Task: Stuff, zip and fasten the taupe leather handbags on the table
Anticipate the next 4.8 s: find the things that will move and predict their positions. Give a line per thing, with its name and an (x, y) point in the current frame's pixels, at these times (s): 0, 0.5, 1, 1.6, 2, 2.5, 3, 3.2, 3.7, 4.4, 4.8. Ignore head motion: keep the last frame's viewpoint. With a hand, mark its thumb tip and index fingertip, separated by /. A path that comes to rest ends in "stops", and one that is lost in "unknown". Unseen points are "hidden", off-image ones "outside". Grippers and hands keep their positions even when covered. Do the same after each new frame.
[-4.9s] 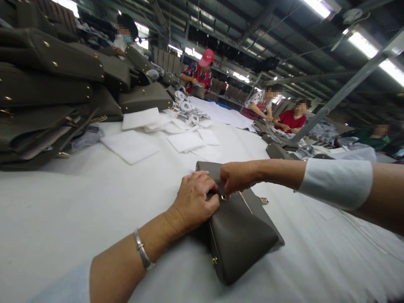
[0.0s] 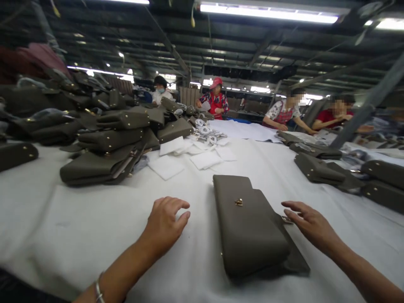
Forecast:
taupe leather handbag: (252, 226) (243, 215) (223, 207) (241, 219) (246, 222) (247, 225) (246, 226) (247, 226) (248, 224) stops
left hand: (188, 210)/(190, 208) (197, 187)/(202, 183) (206, 186)/(206, 188) (209, 186)/(210, 190) (208, 186)/(209, 190) (209, 185)/(208, 190) (209, 185)/(208, 188) (205, 181)/(206, 184) (209, 187)/(211, 188) stops
right hand: (283, 211)/(279, 205) (241, 192)/(247, 185) unknown

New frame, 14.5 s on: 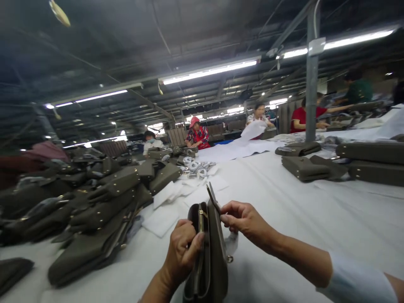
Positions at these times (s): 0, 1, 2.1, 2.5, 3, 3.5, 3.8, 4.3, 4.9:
taupe leather handbag: (208, 252) (194, 239) (199, 252) (202, 242) (213, 241) (219, 240) (226, 242) (228, 244) (219, 237)
left hand: (198, 233)/(194, 250) (180, 201)/(180, 212) (192, 207)/(197, 211) (197, 196)/(198, 204) (210, 213)/(207, 211) (217, 222)/(213, 218) (224, 228)/(217, 225) (224, 225)/(219, 222) (214, 215)/(208, 214)
right hand: (220, 217)/(220, 215) (203, 217)/(200, 218) (228, 255)/(217, 228) (225, 256)/(220, 232) (225, 283)/(218, 252) unknown

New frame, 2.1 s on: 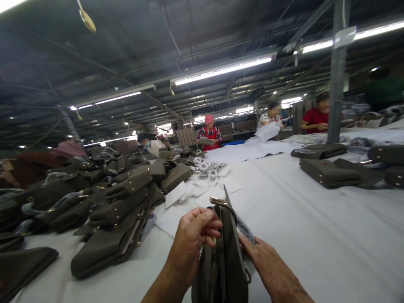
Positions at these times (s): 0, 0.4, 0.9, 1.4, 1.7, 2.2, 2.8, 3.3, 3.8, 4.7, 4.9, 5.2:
taupe leather handbag: (221, 261) (224, 251) (234, 249) (245, 250) (253, 254) (256, 256) (245, 248) (241, 256) (238, 265) (238, 267) (241, 269) (243, 268)
left hand: (214, 212)/(218, 216) (218, 199)/(218, 209) (232, 219)/(227, 217) (242, 230)/(235, 225) (250, 237)/(240, 233) (251, 234)/(243, 230) (238, 222)/(229, 220) (235, 221)/(228, 221) (233, 224)/(226, 224) (234, 237)/(240, 232) (241, 242)/(243, 238) (242, 240)/(243, 239)
right hand: (250, 266)/(237, 236) (248, 268)/(243, 240) (248, 297)/(239, 261) unknown

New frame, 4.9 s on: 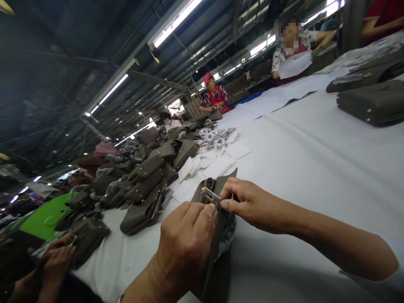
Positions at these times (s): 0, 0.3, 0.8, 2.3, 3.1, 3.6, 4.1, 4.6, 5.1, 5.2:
left hand: (214, 218)/(217, 214) (218, 215)/(221, 213) (216, 210)/(220, 218) (211, 213)/(210, 193) (218, 207)/(222, 209) (219, 209)/(222, 201) (224, 218)/(224, 220) (222, 216)/(223, 224) (227, 223)/(227, 231) (226, 223)/(226, 231)
right hand: (224, 203)/(224, 207) (226, 203)/(226, 207) (228, 201)/(231, 208) (226, 214)/(226, 212) (231, 217)/(231, 216) (229, 218)/(230, 216) (234, 230)/(228, 218) (234, 227)/(225, 207) (236, 231)/(226, 210) (236, 231)/(226, 210)

